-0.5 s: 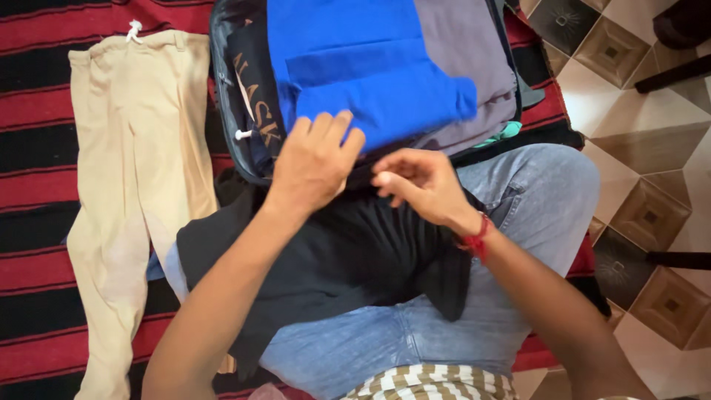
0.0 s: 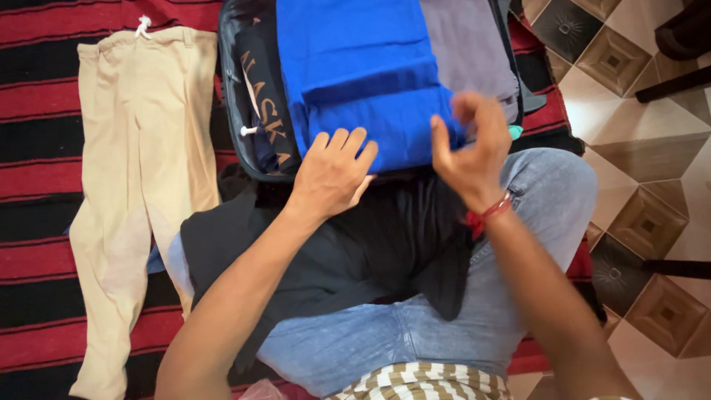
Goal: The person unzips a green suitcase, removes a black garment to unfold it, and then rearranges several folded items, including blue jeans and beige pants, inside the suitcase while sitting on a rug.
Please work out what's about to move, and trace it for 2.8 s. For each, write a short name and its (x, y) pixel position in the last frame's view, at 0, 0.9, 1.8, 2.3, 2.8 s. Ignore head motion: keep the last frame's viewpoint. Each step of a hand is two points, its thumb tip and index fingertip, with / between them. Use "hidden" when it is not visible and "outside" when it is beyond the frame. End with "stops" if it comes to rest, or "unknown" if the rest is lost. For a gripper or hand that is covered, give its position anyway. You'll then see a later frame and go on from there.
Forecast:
bright blue folded pants: (361, 80) (358, 95) (362, 117) (371, 111) (359, 93)
left hand: (369, 179)/(369, 150) (240, 74)/(247, 84) (296, 40)/(260, 30) outside unknown
right hand: (436, 118)/(456, 107) (418, 166)/(408, 154) (398, 91)/(396, 88) outside outside

